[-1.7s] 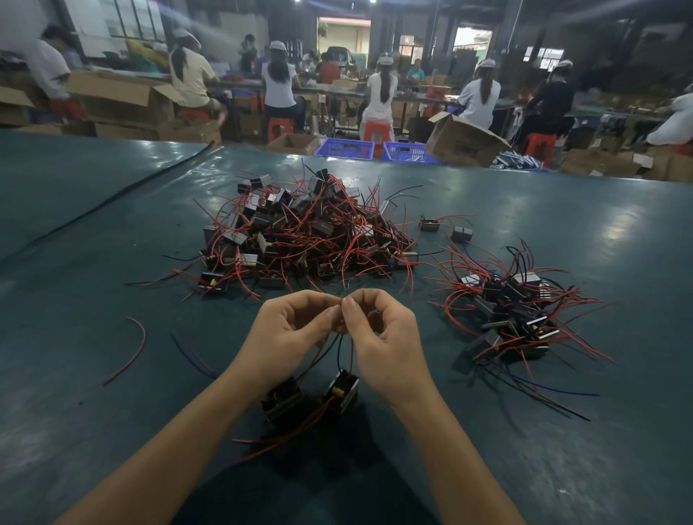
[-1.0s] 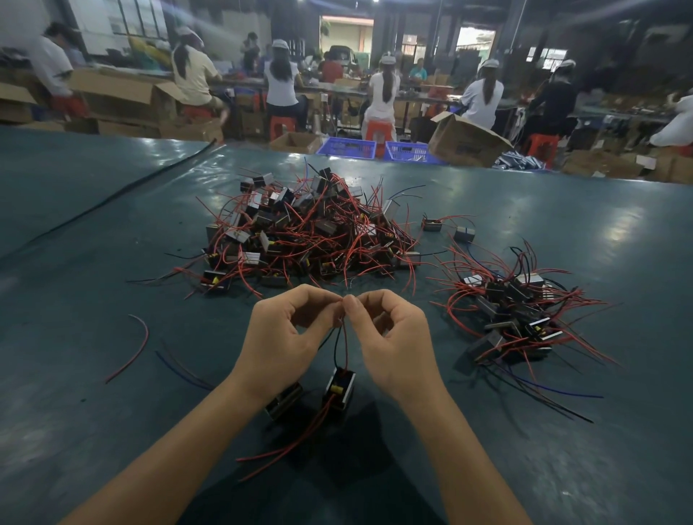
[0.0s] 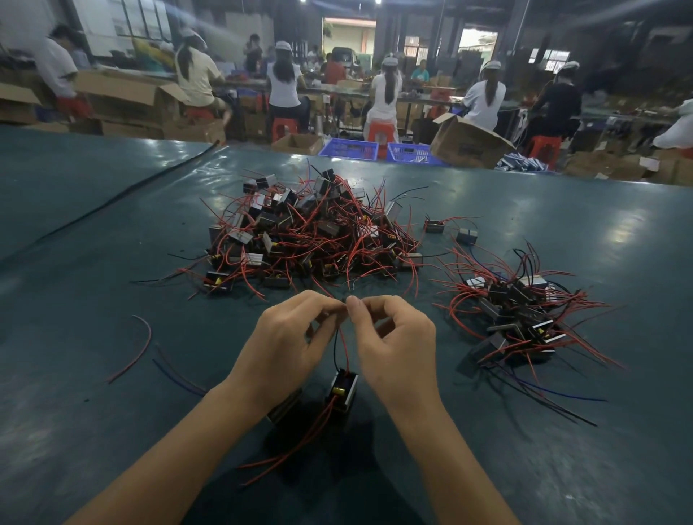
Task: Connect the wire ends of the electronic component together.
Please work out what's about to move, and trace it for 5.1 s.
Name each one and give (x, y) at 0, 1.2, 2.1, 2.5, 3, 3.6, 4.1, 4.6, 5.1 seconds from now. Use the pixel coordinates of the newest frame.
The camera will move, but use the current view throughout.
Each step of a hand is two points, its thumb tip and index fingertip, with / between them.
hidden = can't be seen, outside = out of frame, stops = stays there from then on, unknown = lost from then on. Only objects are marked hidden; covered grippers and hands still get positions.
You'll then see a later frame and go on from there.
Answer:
black module with yellow core and red leads: (342, 390) (345, 388) (352, 387) (350, 390) (350, 390) (351, 389) (352, 390) (352, 390) (358, 393)
right hand: (350, 296)/(349, 312) (349, 314)/(349, 335) (346, 312)/(346, 312) (346, 314)/(346, 316) (350, 301)/(352, 330) (349, 307)/(348, 334) (350, 314)/(355, 326) (353, 310)/(346, 341) (354, 305)/(360, 321)

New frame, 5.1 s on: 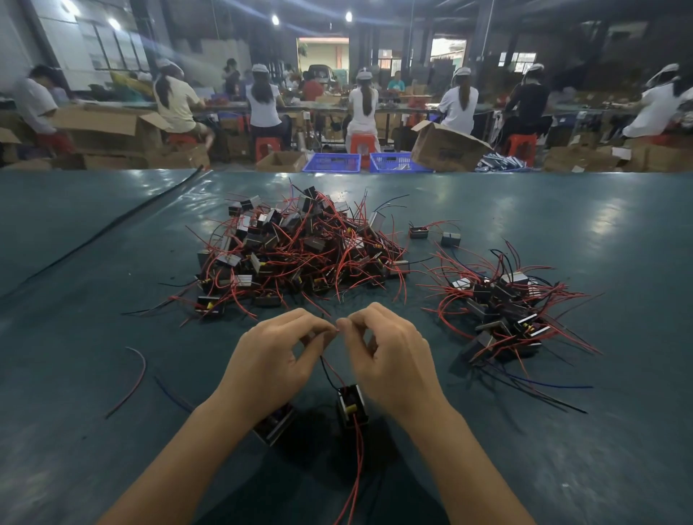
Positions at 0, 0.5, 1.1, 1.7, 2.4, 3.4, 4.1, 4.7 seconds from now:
black module with yellow core and red leads: (352, 405) (349, 408) (349, 410) (348, 410) (350, 388) (356, 383) (349, 384) (359, 403)
black module with blue leads: (275, 423) (278, 421) (275, 422) (275, 419) (305, 400) (323, 384) (322, 410) (300, 434)
left hand: (331, 334)/(333, 333) (331, 329)/(334, 328) (331, 336)/(335, 333) (328, 332)/(333, 329) (335, 329)/(339, 310) (319, 319)/(328, 302) (320, 323)/(333, 333) (327, 325)/(332, 314)
right hand: (341, 318)/(349, 333) (350, 302)/(342, 341) (338, 324)/(337, 346) (335, 327)/(339, 332) (352, 305)/(352, 316) (360, 299)/(349, 305) (328, 330)/(339, 315) (342, 326)/(333, 326)

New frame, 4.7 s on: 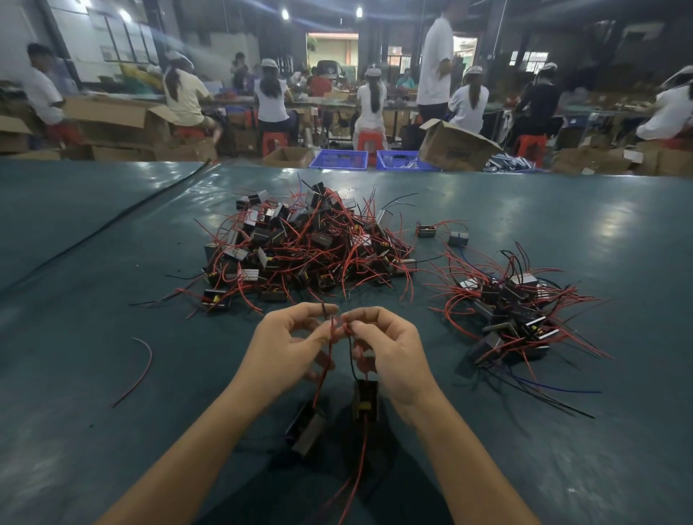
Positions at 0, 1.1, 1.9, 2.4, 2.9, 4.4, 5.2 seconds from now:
black module with yellow core and red leads: (366, 399) (350, 411) (354, 411) (349, 414) (340, 413) (336, 416) (331, 414)
black module with blue leads: (305, 429) (293, 442) (296, 441) (293, 444) (285, 442) (272, 446) (267, 445)
left hand: (334, 320)/(340, 310) (342, 334)/(360, 322) (344, 327)/(353, 328) (344, 325)/(355, 335) (342, 331)/(346, 333) (339, 339)/(344, 344) (335, 334)/(340, 346)
right hand: (350, 322)/(341, 322) (349, 312)/(341, 313) (346, 320)/(339, 322) (345, 314)/(337, 325) (342, 314)/(344, 332) (341, 334)/(338, 334) (338, 330)/(336, 332)

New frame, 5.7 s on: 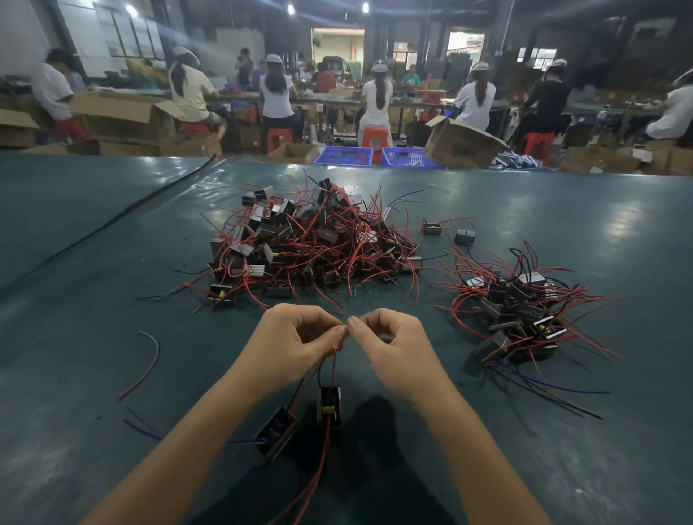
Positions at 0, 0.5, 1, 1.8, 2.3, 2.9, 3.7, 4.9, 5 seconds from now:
right hand: (349, 316)/(349, 337) (348, 321)/(343, 325) (347, 319)/(342, 323) (350, 318)/(354, 337) (348, 315)/(347, 326) (351, 306)/(352, 335) (350, 319)/(350, 336) (350, 312)/(344, 322) (347, 313)/(341, 321)

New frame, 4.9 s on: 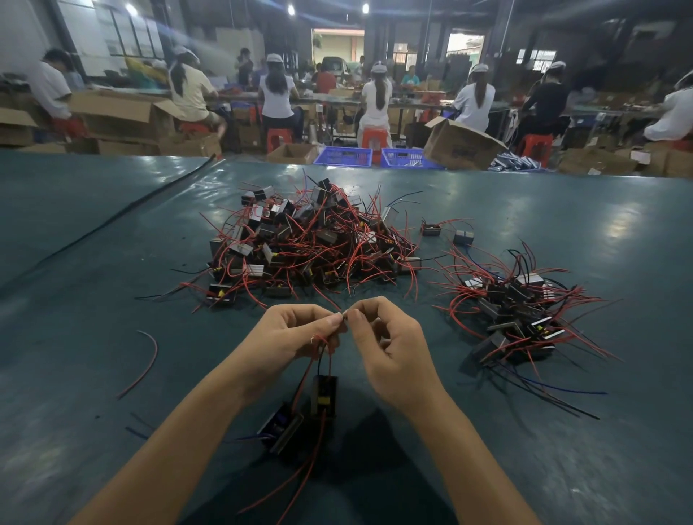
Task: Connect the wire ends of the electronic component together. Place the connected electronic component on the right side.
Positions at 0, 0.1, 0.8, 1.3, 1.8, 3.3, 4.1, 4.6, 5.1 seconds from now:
black module with yellow core and red leads: (324, 396) (323, 395) (321, 386) (316, 385) (315, 389) (319, 385) (445, 321) (467, 336) (467, 336)
black module with blue leads: (280, 430) (280, 429) (286, 426) (283, 426) (280, 429) (285, 413) hidden hidden (444, 312)
left hand: (341, 319)/(350, 332) (340, 318)/(349, 332) (343, 314)/(350, 325) (345, 323)/(350, 320) (344, 327)/(350, 327) (325, 302)/(336, 294) (343, 319)/(347, 324) (307, 314)/(311, 298) (274, 277)/(248, 238)
right hand: (348, 312)/(343, 322) (345, 313)/(340, 320) (354, 304)/(346, 323) (349, 307)/(349, 330) (348, 314)/(346, 327) (302, 355)/(304, 353) (471, 290)/(473, 289) (400, 298)/(416, 283) (390, 312)/(398, 296)

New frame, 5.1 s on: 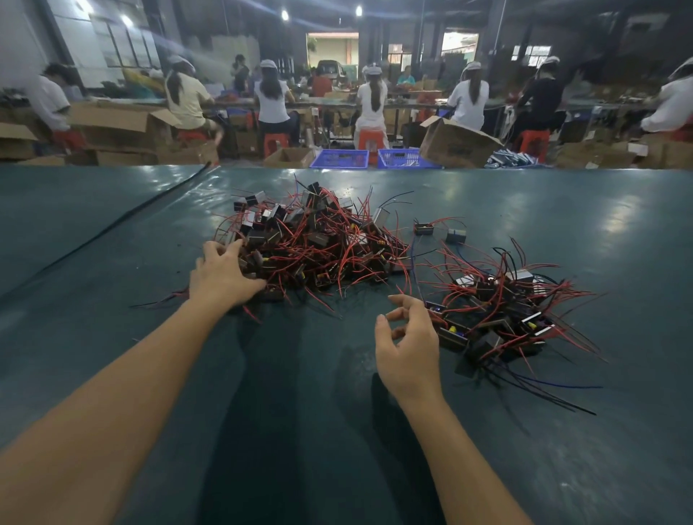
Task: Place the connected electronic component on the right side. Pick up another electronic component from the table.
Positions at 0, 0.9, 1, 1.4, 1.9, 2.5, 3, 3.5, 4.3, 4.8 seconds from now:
black module with red and black wires: hidden hidden hidden hidden hidden (340, 374) (340, 374) (340, 374) (385, 327) (374, 334)
gray-sided module with red wires: (250, 279) (263, 285) (268, 289) (327, 328) (355, 352) (366, 317) (361, 325) (375, 336) hidden hidden
black module with red wires: hidden hidden hidden hidden hidden hidden (277, 336) (281, 327) (285, 323) (275, 323)
left hand: (266, 282)/(240, 244) (244, 295)/(243, 293) (250, 301)/(249, 294) (312, 320)/(314, 309) (316, 321)/(326, 313) (251, 281)/(307, 301) (301, 331)/(300, 330) (266, 312)/(262, 319) (314, 356)/(297, 356) (272, 313)/(253, 339)
right hand: (379, 314)/(387, 297) (372, 320)/(378, 304) (371, 321)/(377, 305) (324, 347)/(339, 299) (328, 348)/(334, 347) (383, 305)/(371, 315) (372, 312)/(368, 315) (381, 320)/(365, 301) (356, 313)/(359, 316) (350, 332)/(356, 330)

